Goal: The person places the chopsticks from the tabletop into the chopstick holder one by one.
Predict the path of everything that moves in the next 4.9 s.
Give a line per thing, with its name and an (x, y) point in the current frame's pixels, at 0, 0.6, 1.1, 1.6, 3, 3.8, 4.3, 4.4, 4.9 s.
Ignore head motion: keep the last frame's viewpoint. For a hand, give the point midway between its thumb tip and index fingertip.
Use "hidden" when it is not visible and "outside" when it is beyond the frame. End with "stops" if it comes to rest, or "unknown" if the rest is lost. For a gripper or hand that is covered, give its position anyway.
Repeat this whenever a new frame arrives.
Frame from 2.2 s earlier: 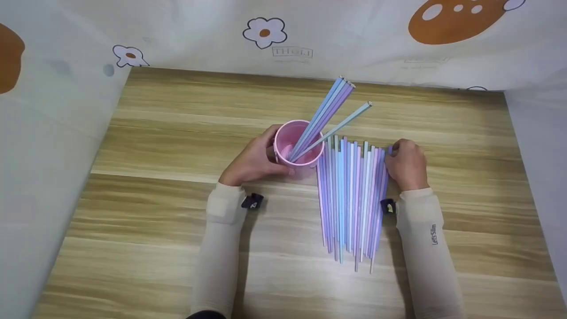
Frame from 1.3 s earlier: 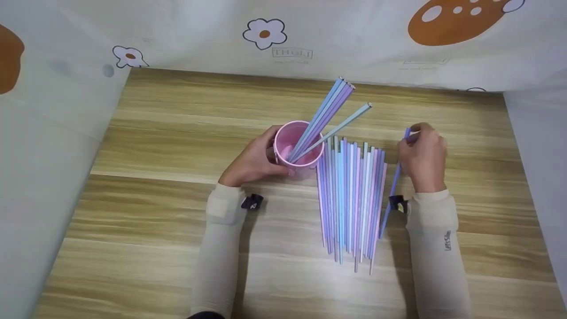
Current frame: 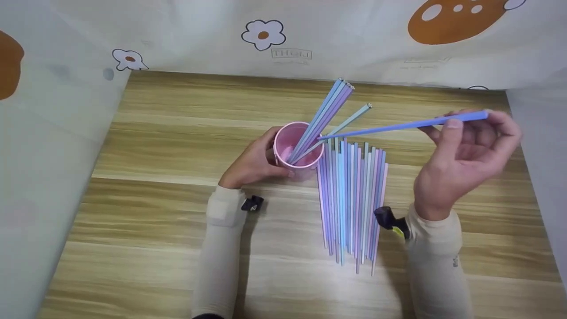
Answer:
periwinkle blue chopstick: (403, 127) (361, 131) (340, 134) (328, 132) stops
pink chopstick: (380, 219) (380, 219) (380, 219) (380, 219) (380, 219) (383, 216) (392, 191) (395, 186) (396, 145)
right hand: (464, 117) (402, 113) (371, 115) (348, 116) (387, 168) (387, 166) (402, 141) (407, 136) (439, 104)

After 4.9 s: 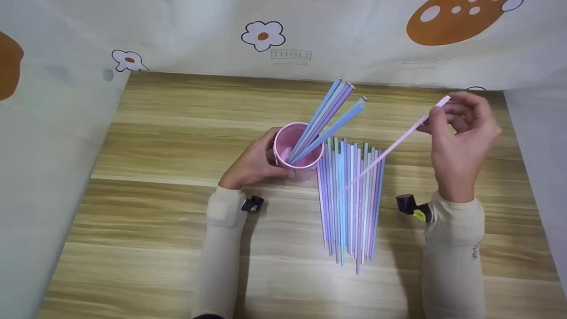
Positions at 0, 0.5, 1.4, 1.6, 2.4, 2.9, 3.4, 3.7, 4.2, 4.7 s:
pink chopstick: (395, 145) (410, 107) (336, 132) (328, 135) stops
right hand: (438, 105) (475, 79) (365, 103) (353, 110) (368, 124) (392, 132) (382, 152) (382, 158) stops

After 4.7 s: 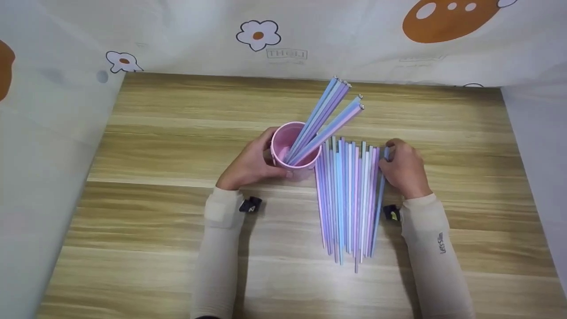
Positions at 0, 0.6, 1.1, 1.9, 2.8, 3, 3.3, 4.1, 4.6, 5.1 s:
light blue chopstick: (380, 201) (381, 173) (399, 138) (374, 117) (329, 135) stops
right hand: (382, 155) (401, 127) (444, 102) (430, 88) (353, 114) (349, 116) (349, 118) (387, 139) (377, 153) (378, 156)

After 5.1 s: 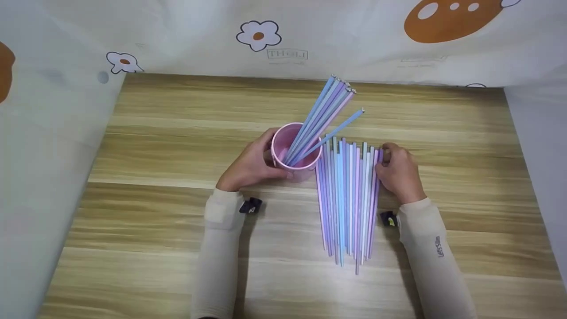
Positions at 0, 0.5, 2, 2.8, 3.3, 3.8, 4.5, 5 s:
purple chopstick: (376, 204) (379, 205) (415, 122) (349, 125) (324, 130) stops
right hand: (379, 158) (379, 159) (476, 97) (386, 98) (346, 107) (352, 113) (392, 136) (375, 153)

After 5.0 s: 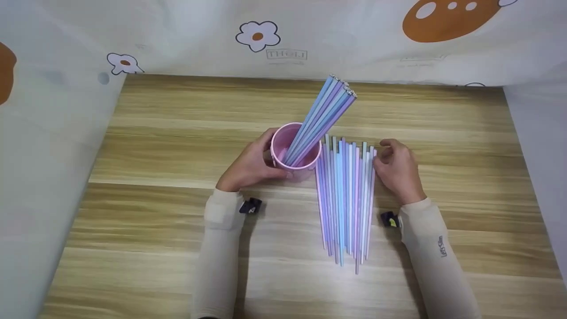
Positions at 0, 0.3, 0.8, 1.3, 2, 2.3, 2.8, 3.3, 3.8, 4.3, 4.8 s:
pink chopstick: (370, 205) (370, 205) (375, 205) (379, 173) (406, 116) (390, 112) (344, 125) (328, 134) stops
right hand: (375, 153) (374, 157) (376, 160) (394, 128) (464, 87) (444, 87) (380, 98) (350, 110) (361, 117) (371, 132) (369, 149)

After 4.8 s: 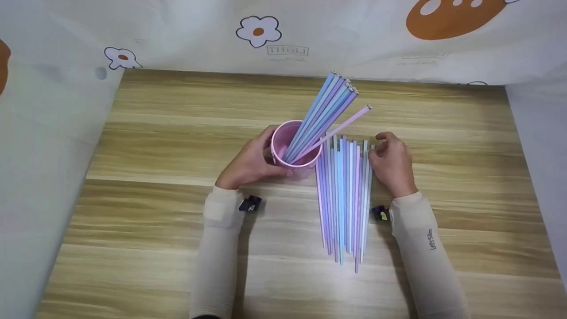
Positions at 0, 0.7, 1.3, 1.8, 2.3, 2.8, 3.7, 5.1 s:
mint green chopstick: (367, 203) (371, 202) (374, 184) (394, 145) (394, 131) (350, 134) (328, 131) (328, 131)
right hand: (370, 147) (371, 154) (383, 138) (439, 115) (457, 118) (389, 115) (366, 119) (366, 157)

